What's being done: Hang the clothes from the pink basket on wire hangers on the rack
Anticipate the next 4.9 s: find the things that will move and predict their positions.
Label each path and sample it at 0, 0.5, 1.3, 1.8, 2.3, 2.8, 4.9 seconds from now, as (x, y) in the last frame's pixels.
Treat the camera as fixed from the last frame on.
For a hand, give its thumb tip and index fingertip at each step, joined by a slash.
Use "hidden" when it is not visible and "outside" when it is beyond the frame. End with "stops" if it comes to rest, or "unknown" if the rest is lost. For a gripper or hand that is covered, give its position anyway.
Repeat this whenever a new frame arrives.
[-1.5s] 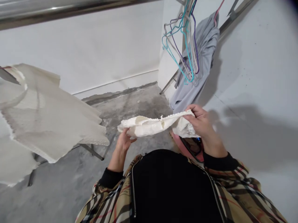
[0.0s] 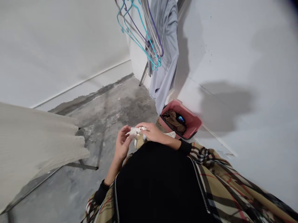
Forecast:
white lace top: (138, 136) (140, 130) (133, 136) (135, 140) (132, 139) (115, 134) (135, 133)
turquoise wire hanger: (141, 34) (141, 34) (141, 34) (131, 27) outside (155, 126) (139, 117)
left hand: (133, 135)/(128, 126) (133, 131)/(135, 128) (127, 132)/(127, 132) (124, 135)/(125, 134) (123, 133)/(122, 137) (106, 131)/(106, 127) (115, 133)/(118, 126)
right hand: (141, 130)/(134, 128) (145, 129)/(137, 126) (159, 73)/(161, 69) (140, 60)/(142, 60) (134, 34)/(129, 37) (159, 123)/(157, 124) (151, 116)/(148, 116)

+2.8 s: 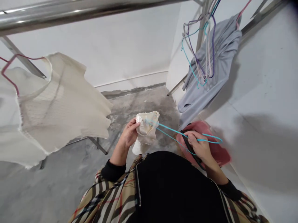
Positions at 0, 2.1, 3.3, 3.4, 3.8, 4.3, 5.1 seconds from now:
white lace top: (146, 128) (156, 135) (159, 134) (160, 134) (163, 137) (164, 138) (148, 121)
turquoise wire hanger: (182, 136) (166, 123) (156, 125) (157, 124) (162, 127) (168, 124) (154, 110)
left hand: (141, 123)/(141, 120) (148, 127)/(152, 123) (141, 128)/(142, 127) (141, 128)/(142, 127) (146, 131)/(147, 131) (134, 121)/(134, 120) (171, 134)/(168, 122)
right hand: (188, 135)/(184, 136) (176, 126)/(173, 126) (187, 129)/(182, 125) (188, 129)/(182, 127) (184, 133)/(178, 132) (193, 131)/(189, 130) (172, 127)/(170, 118)

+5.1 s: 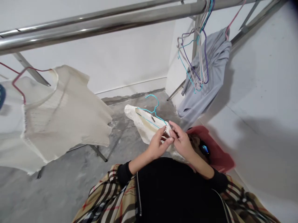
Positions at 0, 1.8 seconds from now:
white lace top: (148, 126) (104, 114)
left hand: (171, 138)/(167, 126) (158, 140)/(148, 135)
right hand: (171, 132)/(169, 123) (200, 158)/(199, 157)

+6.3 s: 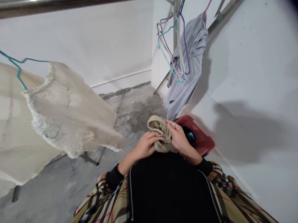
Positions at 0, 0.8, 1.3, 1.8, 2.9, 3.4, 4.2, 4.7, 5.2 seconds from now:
khaki garment: (160, 133) (166, 134) (142, 144) (135, 152) (130, 133) (127, 134) (142, 139) (138, 135) (142, 136)
white wire hanger: (171, 55) (171, 55) (171, 55) (172, 40) (166, 130) (162, 134) (155, 131) (153, 123) (155, 121)
left hand: (158, 144)/(165, 140) (153, 133)/(151, 131) (133, 136)/(137, 139) (133, 141)/(134, 141) (121, 120)/(124, 120) (121, 122)/(123, 119) (145, 139)/(148, 134) (134, 130)/(137, 129) (137, 129)/(134, 131)
right hand: (166, 124)/(164, 121) (178, 121)/(174, 117) (184, 108)/(180, 105) (184, 67)/(182, 63) (176, 131)/(173, 129) (173, 135)/(170, 139) (156, 129)/(153, 135) (169, 124)/(168, 123) (156, 125)/(154, 124)

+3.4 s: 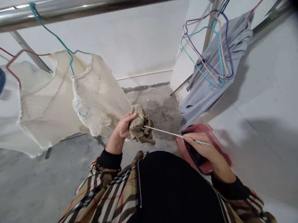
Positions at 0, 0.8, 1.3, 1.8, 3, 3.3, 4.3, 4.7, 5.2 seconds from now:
khaki garment: (141, 126) (154, 135) (150, 131) (154, 132) (161, 135) (163, 138) (154, 137) (156, 131) (149, 131)
white wire hanger: (175, 135) (167, 131) (166, 122) (168, 121) (163, 122) (164, 128) (171, 137) (176, 135) (175, 139)
left hand: (137, 114)/(140, 112) (156, 135)/(161, 132) (148, 124)/(150, 124) (151, 124)/(148, 126) (144, 124)/(144, 118) (146, 128)/(148, 126) (152, 131)/(157, 124) (151, 124)/(150, 121) (145, 117)/(143, 119)
right hand: (186, 139)/(182, 142) (169, 129)/(164, 134) (182, 127)/(182, 126) (168, 125)/(167, 124) (196, 125)/(190, 131) unknown

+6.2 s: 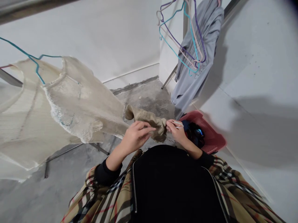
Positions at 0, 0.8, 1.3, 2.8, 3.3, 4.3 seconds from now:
khaki garment: (149, 122) (148, 129) (151, 130) (157, 126) (155, 124) (163, 129)
white wire hanger: (168, 125) (164, 114) (157, 116) (152, 115) (151, 115) (158, 116)
left hand: (150, 133)/(155, 127) (139, 121)/(143, 116) (131, 123)/(134, 118) (128, 124)/(131, 121) (133, 122)/(136, 121) (137, 122)/(137, 115)
right hand: (166, 122)/(168, 129) (172, 126)/(172, 127) unknown

